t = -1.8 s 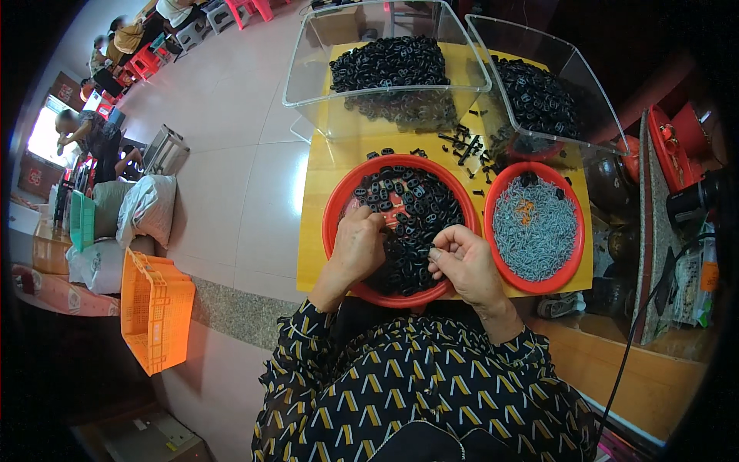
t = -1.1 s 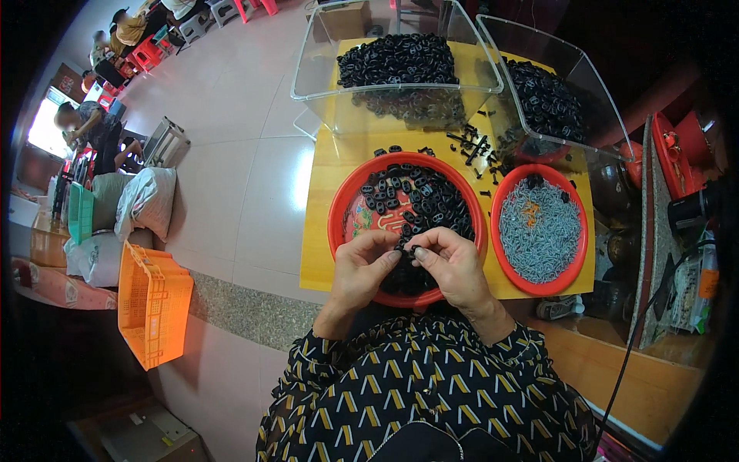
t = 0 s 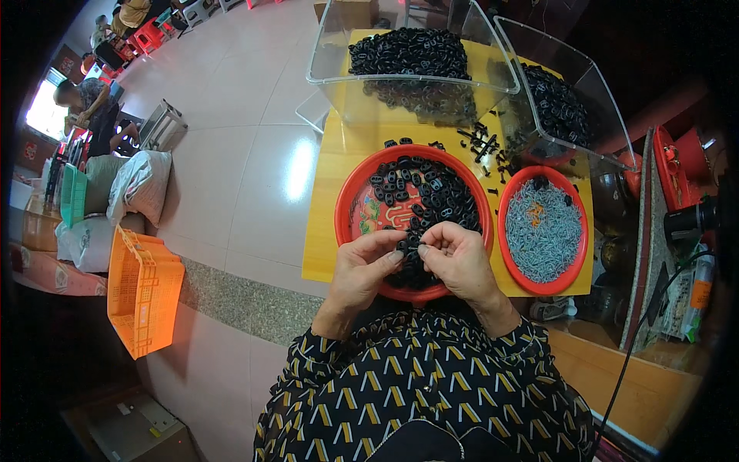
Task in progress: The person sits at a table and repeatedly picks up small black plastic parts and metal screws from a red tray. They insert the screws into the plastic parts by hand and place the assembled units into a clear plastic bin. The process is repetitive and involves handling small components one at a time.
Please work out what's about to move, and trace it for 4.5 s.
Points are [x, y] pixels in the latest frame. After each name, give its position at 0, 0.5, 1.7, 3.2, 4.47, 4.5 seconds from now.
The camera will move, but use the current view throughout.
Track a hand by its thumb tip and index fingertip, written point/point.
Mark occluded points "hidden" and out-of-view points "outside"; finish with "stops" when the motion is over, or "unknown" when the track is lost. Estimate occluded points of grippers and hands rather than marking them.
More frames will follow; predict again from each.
black plastic buckle frame: [405, 246] [407, 246] [413, 261] [408, 263] hidden hidden
left hand: [399, 256]/[402, 234] [402, 257]/[404, 234] [412, 266]/[418, 248] [407, 273]/[410, 249] [363, 223]/[358, 218] [363, 223]/[359, 217]
right hand: [420, 248]/[422, 247] [421, 250]/[424, 249] [424, 258]/[421, 253] [415, 261]/[413, 264] [416, 244]/[415, 237] [415, 243]/[414, 237]

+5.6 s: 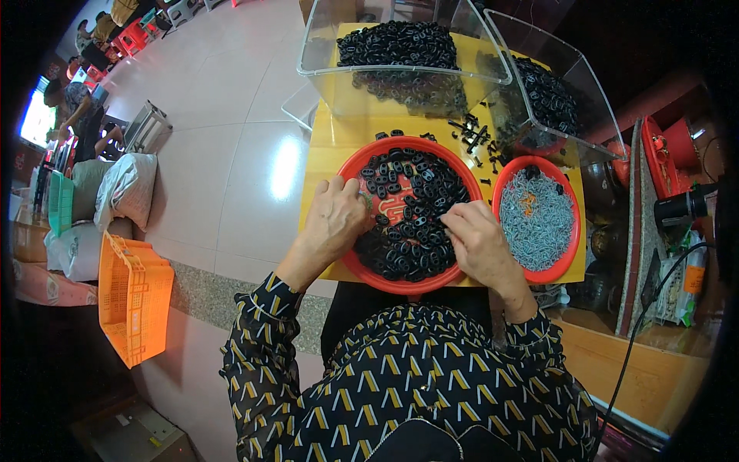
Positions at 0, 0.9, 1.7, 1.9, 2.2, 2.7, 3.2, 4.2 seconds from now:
small black insert with metal pin: hidden hidden [425, 232] [432, 230] [426, 235] [425, 243] [425, 244] [407, 241]
left hand: [361, 217]/[356, 209] [364, 217]/[357, 203] [361, 220]/[357, 207] [335, 210]/[340, 201] [340, 215]/[343, 211] [349, 207]/[348, 201] [350, 234]/[346, 227] [396, 244]/[397, 238]
right hand: [455, 235]/[447, 224] [437, 234]/[433, 226] [432, 238]/[431, 231] [440, 236]/[436, 228] [436, 242]/[432, 230] [432, 247]/[430, 235] [433, 248]/[429, 236] [413, 242]/[408, 238]

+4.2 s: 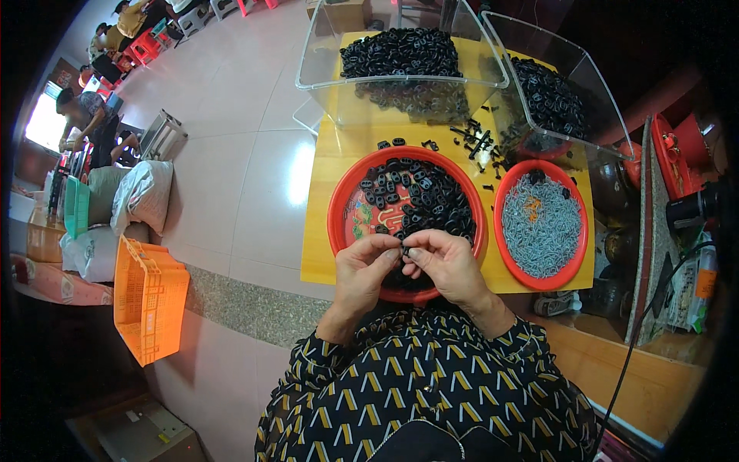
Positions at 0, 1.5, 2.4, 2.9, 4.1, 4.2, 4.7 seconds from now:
small black insert with metal pin: [405, 248] [413, 255] [419, 255] [426, 239] [414, 241] stops
left hand: [396, 251]/[396, 245] [398, 258]/[402, 255] [413, 257]/[417, 263] [392, 207]/[393, 198] [403, 253]/[403, 230] [400, 255]/[399, 232] [402, 260]/[399, 236]
right hand: [412, 249]/[407, 246] [413, 259]/[416, 258] [421, 258]/[419, 262] [432, 240]/[431, 242] [420, 242]/[418, 237] [420, 244]/[420, 239] [417, 250]/[418, 245]

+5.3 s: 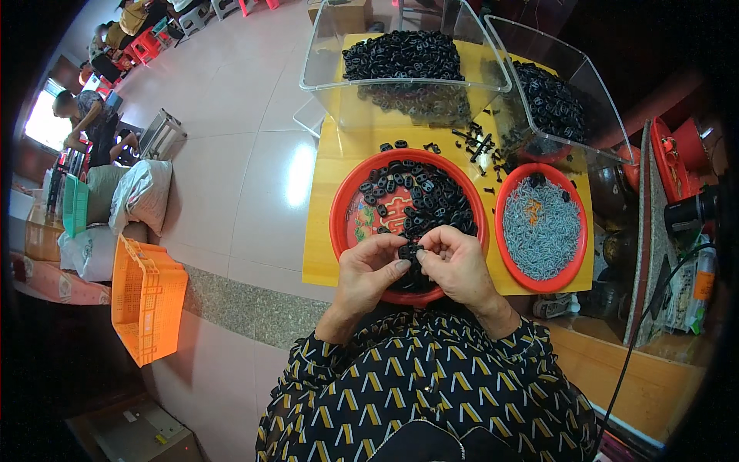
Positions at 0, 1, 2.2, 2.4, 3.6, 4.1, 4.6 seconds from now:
left hand: [408, 265]/[406, 241] [408, 268]/[411, 246] [412, 262]/[412, 240] [407, 262]/[405, 238] [341, 242]/[340, 228] [365, 216]/[357, 209] [365, 218]/[363, 207]
right hand: [420, 253]/[421, 250] [422, 257]/[416, 250] [430, 245]/[423, 244] [437, 240]/[427, 245] unknown

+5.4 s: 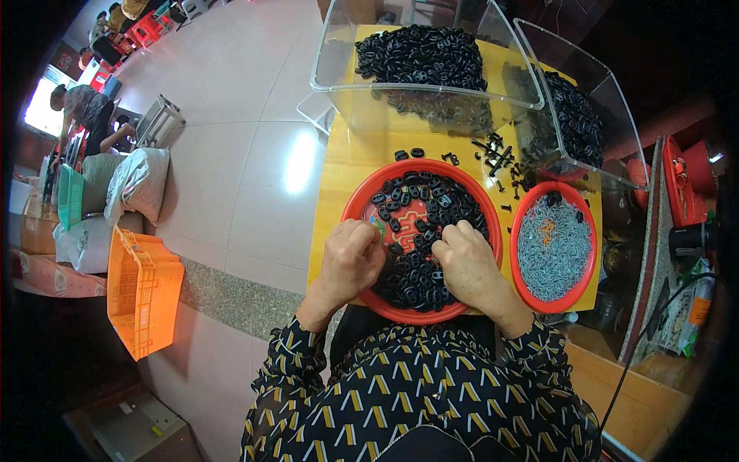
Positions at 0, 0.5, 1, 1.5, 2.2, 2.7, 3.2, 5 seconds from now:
small black insert with metal pin: hidden [445, 254] [431, 275] [426, 283] [424, 288] [430, 291] [466, 267] [430, 257]
left hand: [375, 244]/[377, 239] [415, 272]/[413, 263] [407, 282]/[410, 276] [409, 283]/[411, 277] [413, 289]/[415, 286] [423, 293]/[425, 292] [411, 237]/[411, 228] [421, 285]/[424, 265]
right hand: [446, 259]/[444, 256] [448, 261]/[445, 251] [435, 280]/[434, 275] [428, 289]/[428, 285] [426, 293]/[429, 292] [431, 294]/[432, 298] [469, 271]/[469, 271] [439, 254]/[435, 253]

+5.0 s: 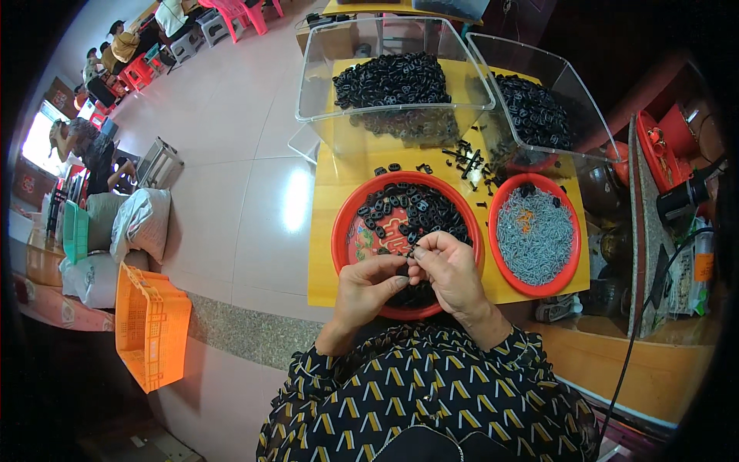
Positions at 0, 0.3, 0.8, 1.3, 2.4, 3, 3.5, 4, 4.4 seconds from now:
black plastic buckle frame: [405, 267] [398, 267] [402, 272] [405, 274] [411, 280] [405, 271] [408, 283] hidden hidden
small black insert with metal pin: [411, 253] [419, 255] [415, 268] [416, 272] hidden hidden hidden hidden hidden
left hand: [407, 280]/[407, 262] [396, 279]/[394, 256] [403, 286]/[401, 260] [407, 287]/[405, 264] [414, 290]/[412, 271] [408, 282]/[403, 258] [410, 293]/[407, 266] [366, 274]/[360, 261] [365, 275]/[361, 261]
right hand: [418, 249]/[416, 250] [426, 257]/[424, 255] [419, 272]/[420, 270] [419, 274]/[422, 274] [418, 279]/[417, 276] [424, 267]/[417, 265] [412, 280]/[414, 284] [452, 196]/[452, 201] [420, 259]/[416, 254]

